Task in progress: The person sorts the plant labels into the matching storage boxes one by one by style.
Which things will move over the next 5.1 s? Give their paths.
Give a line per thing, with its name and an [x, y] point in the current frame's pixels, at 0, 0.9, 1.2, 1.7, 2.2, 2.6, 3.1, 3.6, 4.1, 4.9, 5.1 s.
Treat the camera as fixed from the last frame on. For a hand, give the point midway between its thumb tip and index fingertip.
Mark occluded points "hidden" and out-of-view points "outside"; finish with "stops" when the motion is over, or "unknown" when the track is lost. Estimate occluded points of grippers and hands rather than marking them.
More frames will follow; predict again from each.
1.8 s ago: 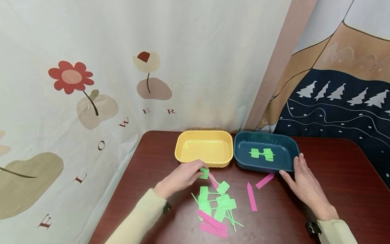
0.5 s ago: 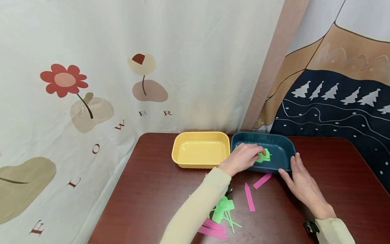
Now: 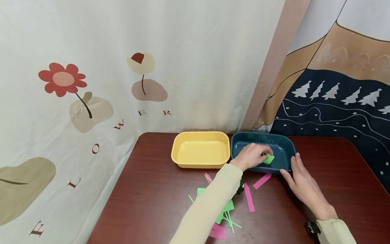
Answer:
left hand: [266, 157] [264, 157] [260, 155] [252, 160] [234, 169] [222, 176] [211, 183] [206, 195] stops

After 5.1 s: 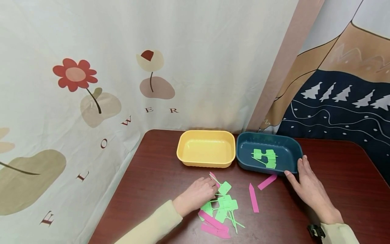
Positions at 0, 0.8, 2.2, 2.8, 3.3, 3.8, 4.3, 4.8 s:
green T-shaped plant label: hidden hidden hidden hidden [219, 180] [249, 170] [266, 160] [268, 157]
left hand: [208, 193] [208, 192] [208, 190] [208, 190] [220, 180] [244, 169] [261, 160] [263, 155]

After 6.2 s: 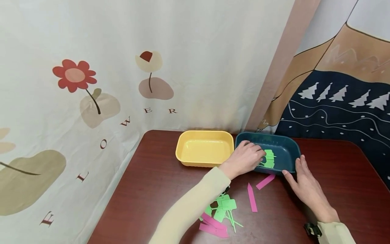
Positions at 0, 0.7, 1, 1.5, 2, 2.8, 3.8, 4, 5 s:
left hand: [259, 158] [249, 168] [240, 174] [227, 184] [221, 189] [212, 183] [210, 184] [209, 184] [209, 178]

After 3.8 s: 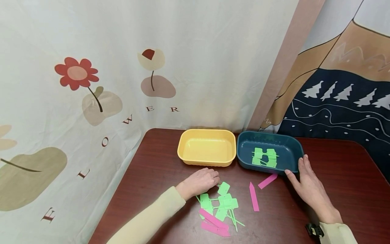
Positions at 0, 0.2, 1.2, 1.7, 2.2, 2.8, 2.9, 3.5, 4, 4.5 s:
green T-shaped plant label: [224, 188] [224, 187] [226, 183] [232, 181] [246, 176] [262, 168] [264, 166] [271, 158] stops
left hand: [211, 184] [210, 183] [211, 177] [218, 177] [230, 173] [246, 165] [248, 164] [255, 159] [258, 157] [257, 156]

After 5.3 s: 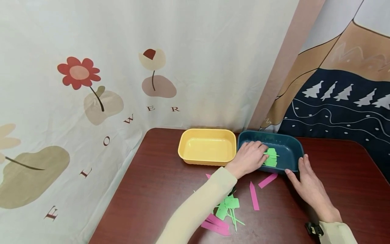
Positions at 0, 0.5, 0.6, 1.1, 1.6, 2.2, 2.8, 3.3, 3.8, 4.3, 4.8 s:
green T-shaped plant label: [205, 198] [205, 198] [205, 198] [205, 198] [205, 198] [205, 198] [205, 198] [205, 198] [206, 199] [207, 197] [220, 191]
left hand: [263, 152] [253, 152] [249, 151] [222, 155] [201, 157] [187, 155] [182, 161] [182, 164] [184, 165] [186, 165] [194, 165]
right hand: [290, 164] [290, 164] [289, 163] [287, 161] [261, 169] [221, 187] [207, 195] [207, 200] [209, 199] [210, 197] [222, 193]

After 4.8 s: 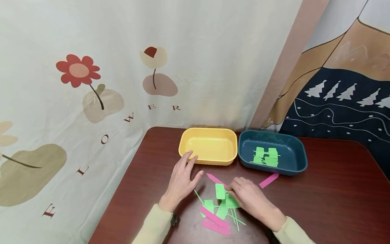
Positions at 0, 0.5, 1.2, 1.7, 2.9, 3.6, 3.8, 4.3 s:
green T-shaped plant label: [221, 191] [239, 183] [257, 168] [259, 157] stops
left hand: [195, 165] [212, 166] [234, 167] unknown
right hand: [223, 193] [242, 188] [260, 174] [263, 161] [260, 154] [253, 167] [246, 177] [228, 194]

